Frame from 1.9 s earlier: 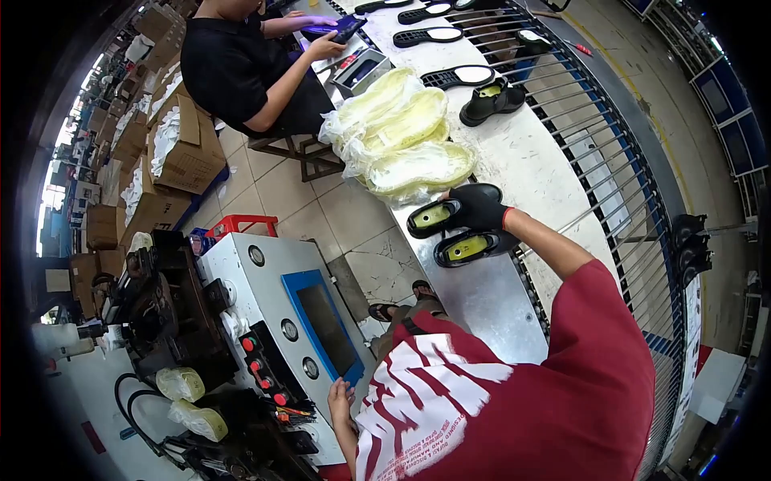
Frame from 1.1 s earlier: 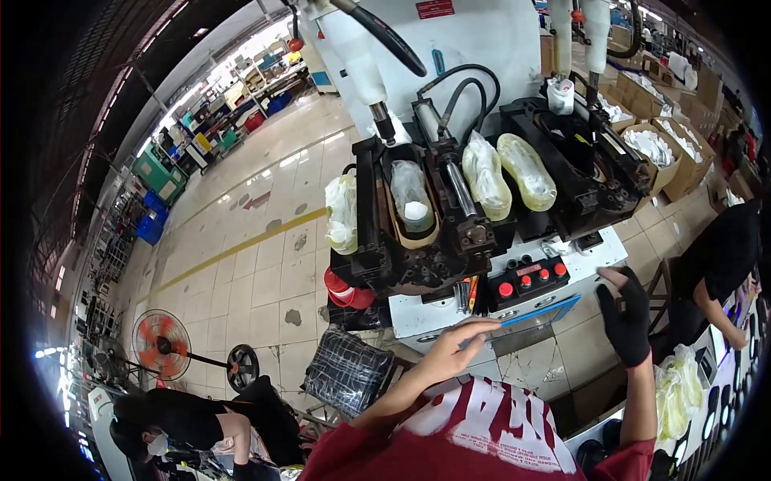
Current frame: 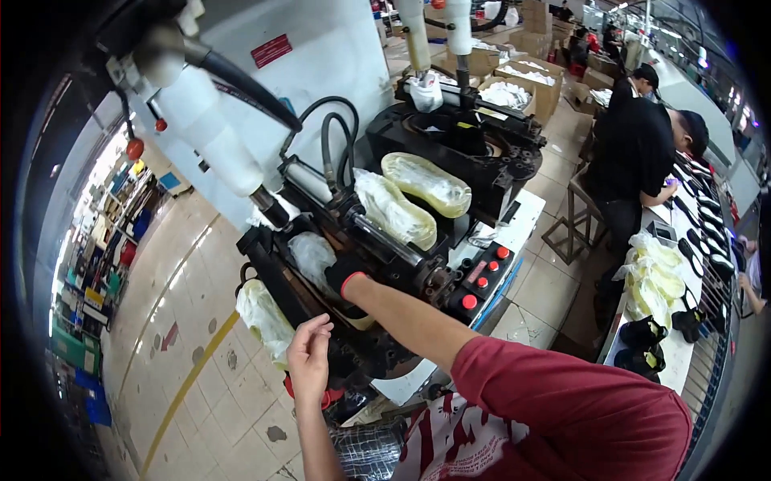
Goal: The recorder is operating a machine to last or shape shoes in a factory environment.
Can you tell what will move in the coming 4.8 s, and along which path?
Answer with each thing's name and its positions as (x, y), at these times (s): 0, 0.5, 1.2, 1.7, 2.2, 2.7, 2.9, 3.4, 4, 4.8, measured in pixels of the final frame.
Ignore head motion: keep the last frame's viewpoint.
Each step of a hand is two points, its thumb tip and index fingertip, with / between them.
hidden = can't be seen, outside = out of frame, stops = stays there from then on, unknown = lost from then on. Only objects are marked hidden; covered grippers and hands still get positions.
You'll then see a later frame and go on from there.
black ankle boot: (448, 130) (448, 130) (459, 134) (457, 134) (461, 130) (545, 147) (580, 190) (645, 283) (665, 333) (643, 340)
left hand: (322, 333)/(327, 322) (346, 293)/(339, 278) (502, 156)/(494, 162) (502, 158)/(498, 168) (501, 153)/(489, 168) (516, 130)/(510, 127) (565, 158)/(558, 154) (650, 253)/(644, 238) (669, 311)/(667, 298) (656, 303)/(653, 301)
right hand: (317, 272)/(315, 270) (352, 252)/(340, 242) (463, 143)/(461, 134) (466, 137)/(465, 126) (466, 121)/(470, 113) (576, 192)/(581, 178) (584, 251)/(593, 234) (604, 342)/(635, 330) (685, 307)/(683, 300) (661, 322)/(656, 311)

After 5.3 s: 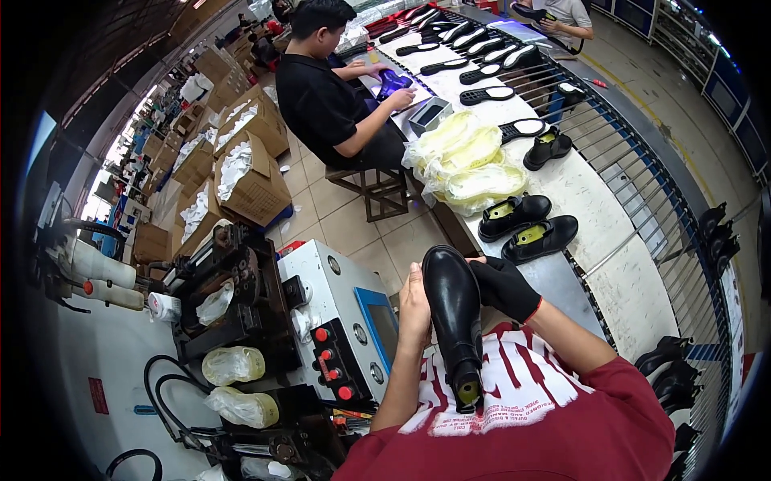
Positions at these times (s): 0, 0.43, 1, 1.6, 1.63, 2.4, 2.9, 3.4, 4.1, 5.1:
black ankle boot: (454, 322) (457, 318) (467, 309) (478, 303) (477, 303) (598, 259) (660, 335) stops
left hand: (411, 266)/(436, 266) (425, 262)/(440, 258) (463, 273)/(449, 240) (477, 281)/(454, 234) (478, 283)/(453, 234) (576, 283)/(571, 238) (485, 305)/(483, 294) (465, 317)/(462, 313) (416, 294)/(414, 295) (404, 261)/(403, 267)
right hand: (476, 266)/(462, 265) (479, 262)/(464, 261) (492, 255)/(475, 250) (502, 252)/(487, 245) (502, 252)/(487, 245) (575, 275)/(560, 254) (657, 320)/(654, 318) (637, 332)/(644, 329) (579, 172)/(586, 169) (546, 86)/(552, 86)

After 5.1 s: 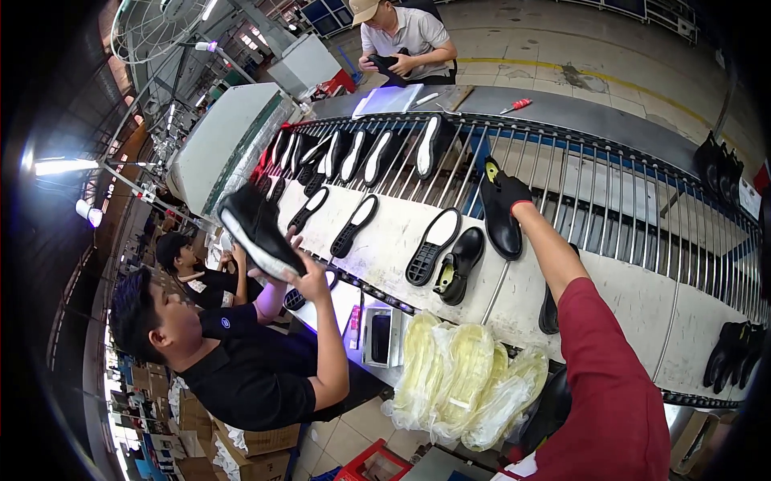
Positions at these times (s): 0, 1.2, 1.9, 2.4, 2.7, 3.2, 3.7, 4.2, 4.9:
black ankle boot: (459, 265) (459, 265) (459, 265) (459, 265) (459, 265) (459, 265) (474, 267) (544, 451) hidden
black slip-on shoe: (596, 407) (596, 407) (596, 407) (590, 405) (627, 374) (552, 206) (539, 222) (539, 222) hidden
black slip-on shoe: (552, 307) (552, 307) (552, 307) (552, 307) (552, 307) (552, 307) (572, 290) (622, 335) outside
black ankle boot: (500, 214) (494, 197) (497, 197) (497, 197) (497, 197) (497, 197) (497, 197) (497, 197) hidden
left hand: outside/(465, 480) outside (497, 465)/(497, 445) (511, 460)/(514, 437) (475, 474)/(478, 455) (465, 309)/(435, 297) (469, 271)/(458, 273) (499, 475)/(487, 446) unknown
right hand: (491, 188)/(496, 178) (487, 175)/(487, 163) (635, 406)/(638, 381) (584, 431)/(581, 427) (652, 375)/(648, 367) (561, 206)/(553, 206) (595, 295)/(573, 288) (637, 341)/(627, 335) outside

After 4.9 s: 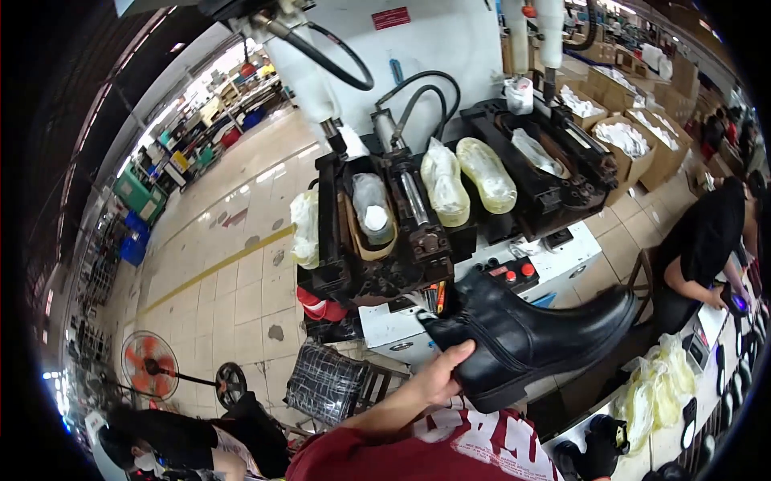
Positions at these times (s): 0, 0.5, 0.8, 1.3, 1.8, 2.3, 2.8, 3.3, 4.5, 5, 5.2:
black ankle boot: (524, 337) (355, 197) (367, 199) (367, 205) (373, 204) (371, 198) (365, 199) (353, 179) stops
black slip-on shoe: (606, 435) hidden hidden hidden hidden hidden hidden hidden (573, 475) stops
left hand: (468, 336)/(491, 326) (354, 185)/(338, 187) (375, 192)/(356, 188) (375, 200)/(366, 200) (393, 203)/(376, 190) (395, 207)/(372, 196) (381, 206)/(348, 207) (402, 352)/(415, 352) (504, 372)/(513, 369) (522, 326)/(527, 321) (526, 321)/(523, 314)
right hand: (574, 445)/(590, 428) (566, 391)/(568, 375) (558, 359)/(558, 342) (422, 208)/(416, 179) (357, 190)/(372, 157) (358, 198)/(373, 164) (471, 287)/(466, 266) (475, 298)/(477, 293) (522, 379)/(526, 373) (569, 192)/(565, 185) (541, 182)/(538, 178)

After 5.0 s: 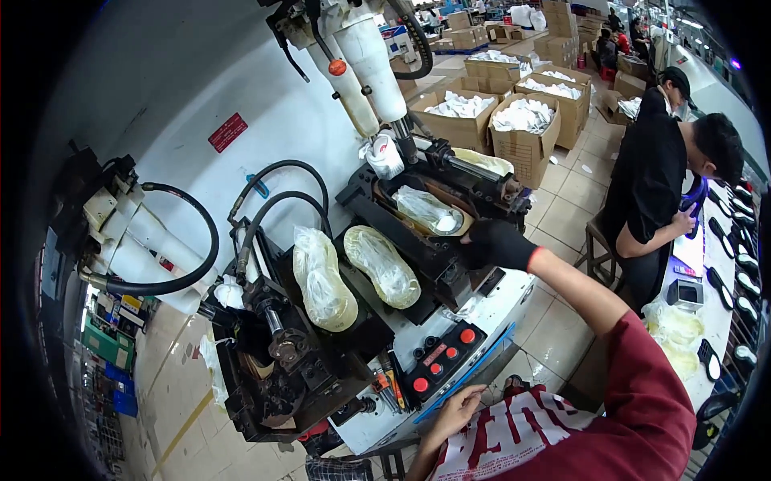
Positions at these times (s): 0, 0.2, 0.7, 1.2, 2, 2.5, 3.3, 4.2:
plastic-wrapped yellow sole mold: (426, 210) (424, 209) (414, 213) (419, 212) (441, 242) (469, 236) (378, 291) (394, 277)
plastic-wrapped yellow sole mold: (382, 266) (382, 266) (382, 266) (382, 266) (382, 266) (382, 266) (395, 264) (439, 210)
left hand: (480, 398)/(485, 388) (482, 392)/(479, 382) (465, 384)/(465, 379) (505, 326)/(511, 319) (452, 276)/(438, 260) (467, 292)/(450, 262) (402, 346)/(364, 316) (394, 302)/(382, 289)
right hand: (472, 249)/(465, 242) (445, 236)/(442, 231) (400, 205)/(398, 198) (427, 227)/(425, 221) (470, 284)/(464, 265) (476, 294)/(477, 287) (425, 322)/(417, 307) (469, 224)/(461, 212)

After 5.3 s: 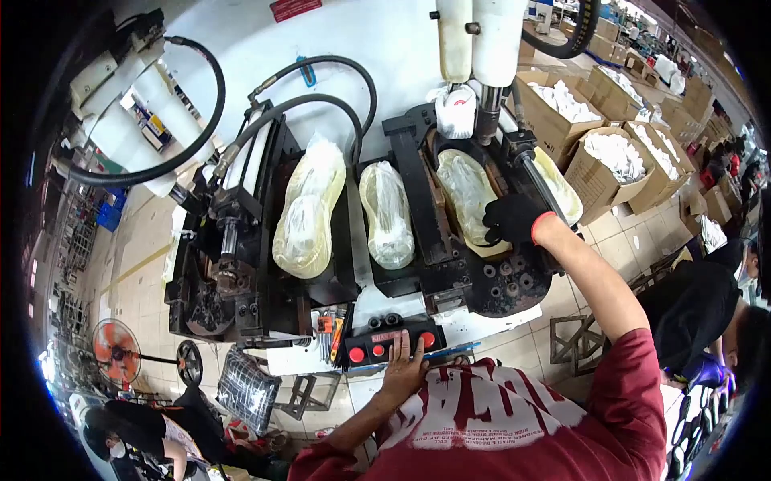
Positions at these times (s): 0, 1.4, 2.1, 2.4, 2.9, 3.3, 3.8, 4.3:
plastic-wrapped yellow sole mold: (387, 214) (387, 214) (387, 214) (387, 214) (387, 214) (387, 214) (386, 215) (372, 322)
plastic-wrapped yellow sole mold: (467, 196) (473, 200) (473, 200) (473, 200) (473, 200) (468, 195) (468, 197) (449, 201)
left hand: (428, 363)/(421, 339) (442, 422)/(446, 418) (454, 430)/(454, 428) (448, 426)/(451, 424) (444, 417)/(449, 415) (408, 362)/(414, 350) (404, 266)/(391, 256) (359, 383)/(352, 370)
right hand: (493, 240)/(494, 229) (427, 443)/(431, 436) outside outside (480, 350)/(484, 332) (478, 230)/(477, 215) (487, 253)/(487, 238) (465, 212)/(468, 194)

